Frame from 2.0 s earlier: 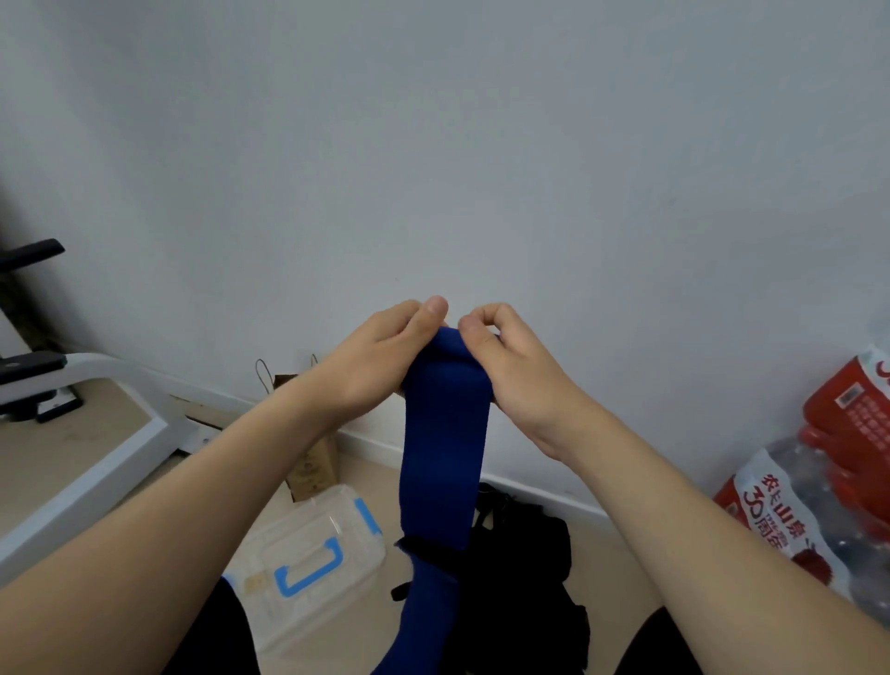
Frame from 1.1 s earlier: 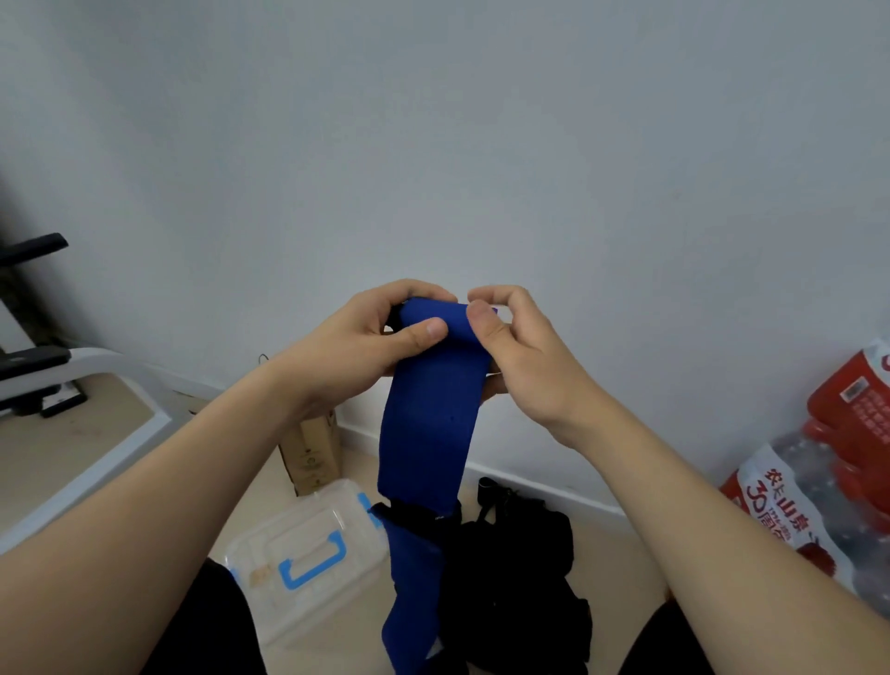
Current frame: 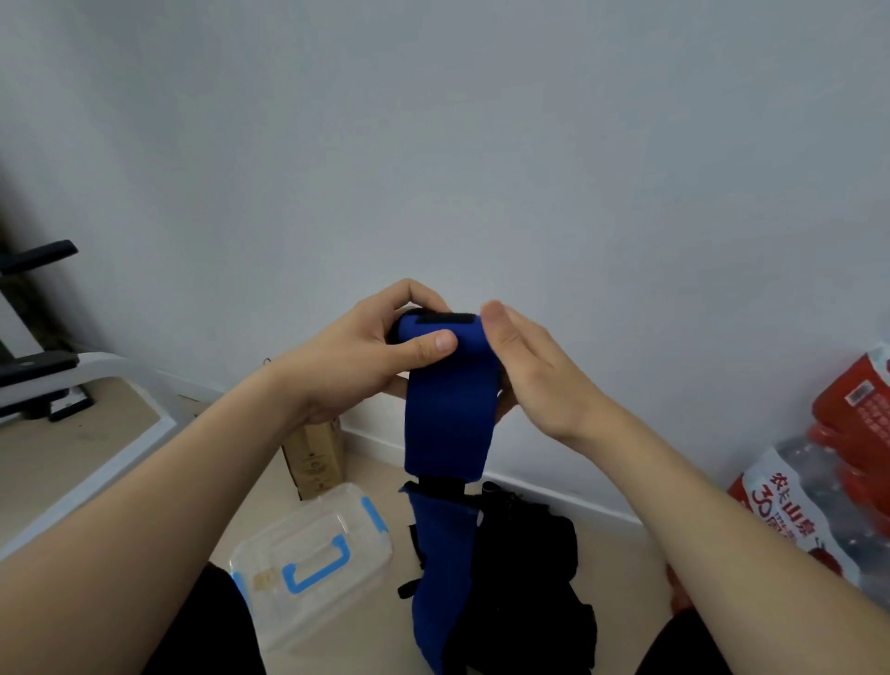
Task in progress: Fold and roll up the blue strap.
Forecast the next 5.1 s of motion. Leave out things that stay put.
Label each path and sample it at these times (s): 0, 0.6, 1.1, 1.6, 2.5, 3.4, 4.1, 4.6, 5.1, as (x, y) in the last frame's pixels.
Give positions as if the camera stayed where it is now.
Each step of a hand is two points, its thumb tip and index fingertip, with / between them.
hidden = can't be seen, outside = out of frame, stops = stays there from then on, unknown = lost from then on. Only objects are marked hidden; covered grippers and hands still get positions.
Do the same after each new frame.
blue wrist strap: (451, 411) (449, 414) (460, 411) (482, 418) (483, 426) (455, 411) (455, 362) (457, 364) (455, 345)
left hand: (450, 337)/(443, 324) (454, 352)/(454, 310) (461, 339)/(456, 324) (438, 443)/(482, 353) (441, 444)/(463, 363) (450, 306)/(474, 333) (450, 265)/(466, 287) (466, 284)/(458, 300) (404, 269)/(412, 287)
right hand: (482, 307)/(466, 343) (472, 331)/(473, 337) (483, 325)/(476, 324) (455, 356)/(473, 345) (440, 385)/(452, 389) (475, 319)/(474, 309) (456, 293)/(473, 261) (466, 326)/(472, 279) (466, 309)/(473, 272)

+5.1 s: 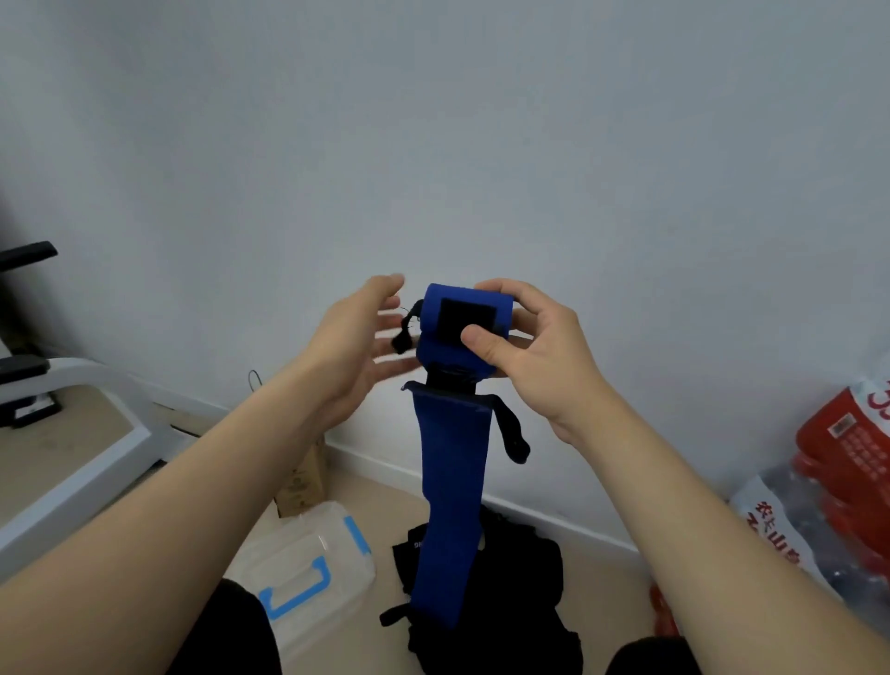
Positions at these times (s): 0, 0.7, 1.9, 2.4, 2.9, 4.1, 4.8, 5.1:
blue wrist strap: (455, 369) (454, 343) (480, 367) (472, 367) (462, 369) (461, 371) (452, 387) (457, 381)
left hand: (405, 289)/(411, 307) (440, 283)/(440, 287) (465, 336)/(470, 302) (480, 337)/(470, 291) (461, 307)/(469, 298) (469, 322)/(460, 295) (453, 321)/(453, 320) (469, 349)/(478, 307)
right hand: (466, 332)/(474, 295) (456, 364)/(473, 313) (499, 315)/(491, 314) (482, 344)/(464, 329) (482, 326)/(463, 314) (479, 328)/(461, 338) (474, 373)/(478, 329) (481, 368)/(455, 342)

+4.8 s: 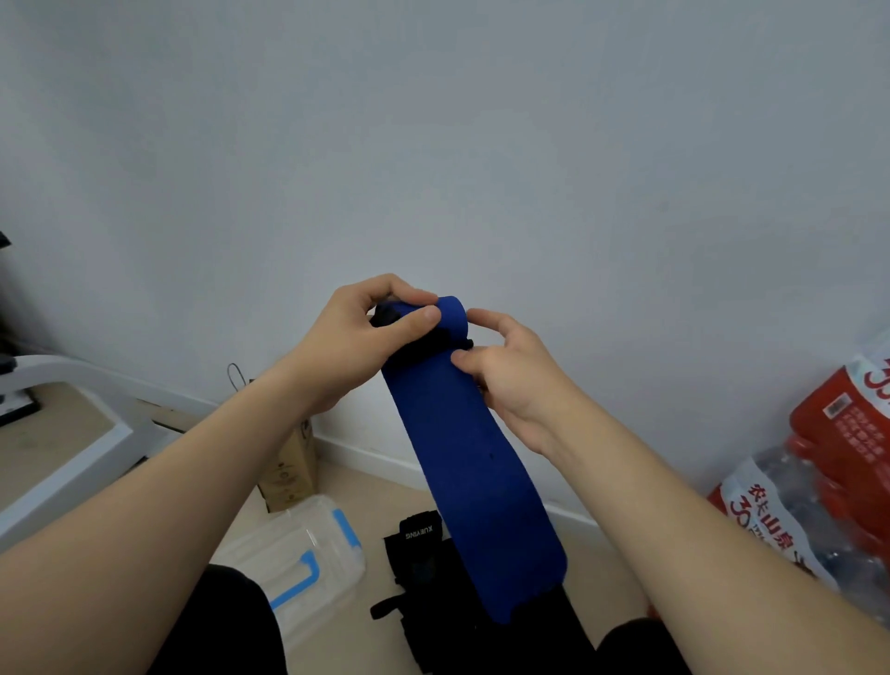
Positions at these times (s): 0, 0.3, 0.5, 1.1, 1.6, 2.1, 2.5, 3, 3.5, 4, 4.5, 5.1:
blue wrist strap: (434, 376) (438, 370) (451, 382) (460, 398) (469, 400) (468, 366) (444, 355) (471, 348) (489, 363) (508, 320) (484, 341) (477, 306)
left hand: (432, 306)/(433, 305) (448, 336)/(458, 290) (434, 435)/(464, 327) (418, 436)/(474, 360) (423, 428)/(493, 333) (462, 349)/(471, 289) (419, 361)/(452, 305) (465, 369)/(472, 361) (476, 397)/(464, 334) (514, 385)/(485, 310) (496, 391)/(482, 303) (491, 322)/(489, 323)
right hand: (457, 361)/(461, 314) (464, 355)/(436, 328) (480, 367)/(449, 343) (478, 377)/(490, 341) (449, 356)/(461, 344) (471, 320)/(492, 314) (480, 364)/(479, 321) (491, 338)/(488, 315) (506, 315)/(498, 304) (534, 285)/(539, 285) (491, 321)/(460, 329) (483, 307)/(492, 310)

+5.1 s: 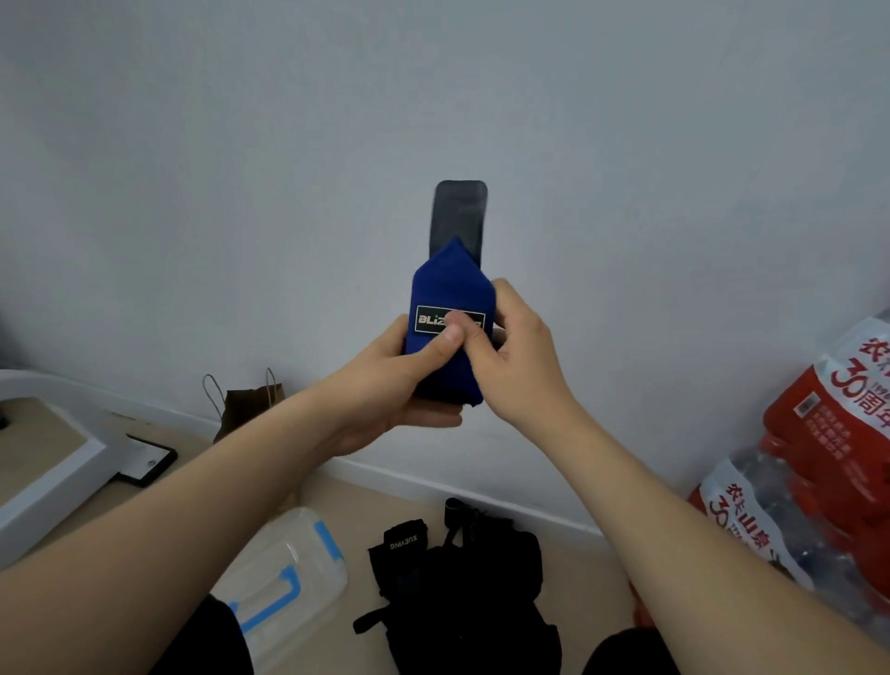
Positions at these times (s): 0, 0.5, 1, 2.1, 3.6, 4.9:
blue wrist strap: (451, 313) (462, 349) (446, 359) (444, 359) (419, 366) outside
left hand: (464, 329)/(464, 329) (470, 370)/(463, 323) (442, 401)/(441, 321) (442, 322)/(446, 320) (424, 334)/(420, 336) outside
right hand: (456, 314)/(466, 317) (475, 310)/(461, 332) (454, 341)/(448, 321) (458, 322)/(475, 340) (475, 361)/(454, 364) outside

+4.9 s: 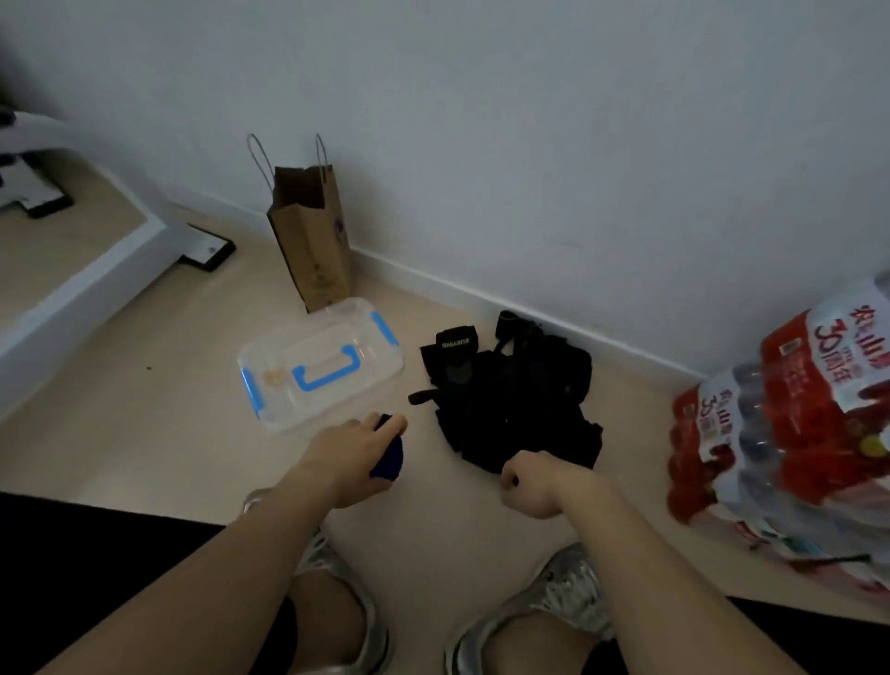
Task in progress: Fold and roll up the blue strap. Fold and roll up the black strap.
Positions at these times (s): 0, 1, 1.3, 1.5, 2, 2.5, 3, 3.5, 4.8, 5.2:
blue wrist strap: (388, 450) (351, 427) stops
black Xtep wrist strap: hidden (534, 434) (563, 408) (577, 403) (587, 410) (545, 457) (601, 396) (464, 531) (447, 553) (447, 553)
black lifting grips with yellow lettering: (462, 369) (462, 369) (462, 369) (462, 369) (462, 369) (462, 369) (462, 369) (462, 369) (517, 387) (541, 432)
left hand: (392, 480)/(397, 431) (453, 456)/(458, 456) (494, 457)/(505, 446) (590, 441)/(578, 386) (587, 440)/(598, 433) (536, 514)/(537, 496) (494, 465)/(498, 485) (376, 478)/(374, 488) (440, 372)/(439, 373) (487, 428)/(489, 426)
right hand: (507, 490)/(513, 498) (596, 445)/(591, 440) (635, 408)/(636, 390) (627, 383)/(626, 368) (657, 380)/(647, 359) (597, 430)/(591, 414) (719, 320)/(692, 326) (595, 545)/(645, 502) (612, 347)/(600, 364) (589, 469)/(574, 469)

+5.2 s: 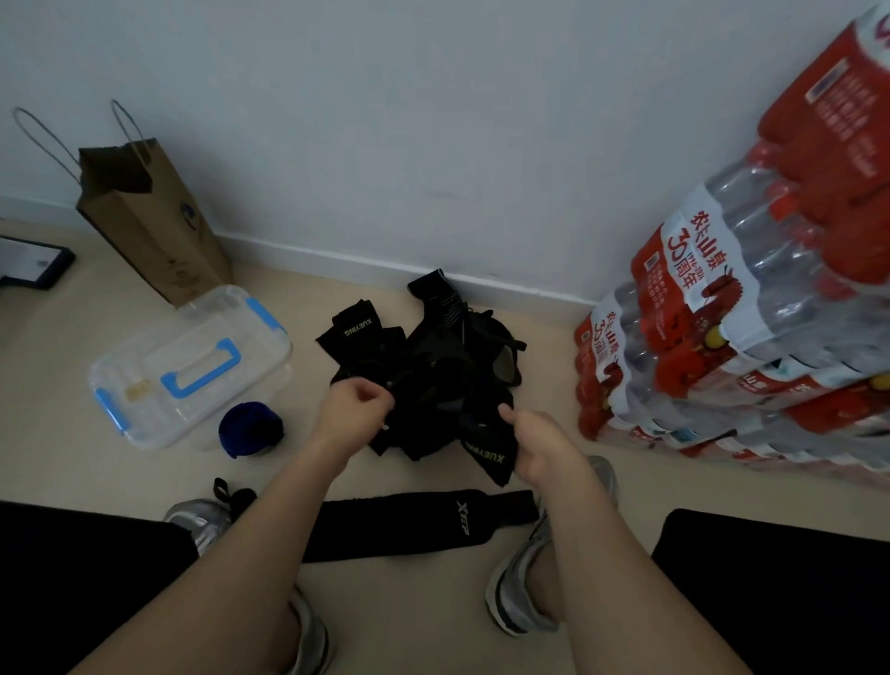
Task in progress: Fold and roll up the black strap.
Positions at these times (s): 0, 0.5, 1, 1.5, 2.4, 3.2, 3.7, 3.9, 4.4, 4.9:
black Xtep wrist strap: (417, 436) (417, 436) (417, 436) (417, 436) (390, 432) (386, 395) (446, 310) (446, 281) (478, 279) (420, 440)
black lifting grips with yellow lettering: (445, 390) (424, 379) (379, 353) (355, 316) (358, 307) stops
black padded wrist support: (491, 348) (491, 348) (480, 350) (474, 354) (494, 376) stops
left hand: (388, 398)/(390, 396) (401, 432)/(429, 428) (337, 384)/(349, 376) (338, 353)/(322, 347) (363, 408)/(372, 388) (361, 402)/(350, 380) (438, 366)/(415, 317) (461, 350)/(441, 308) (364, 365)/(385, 376) (291, 381)/(333, 351)
right hand: (496, 414)/(486, 418) (455, 407)/(445, 379) (485, 374)/(498, 369) (485, 346)/(484, 358) (411, 469)/(421, 436) (411, 384)/(411, 395) (471, 281)/(456, 285) (477, 253)/(455, 250) (548, 196)/(542, 249) (485, 395)/(490, 405)

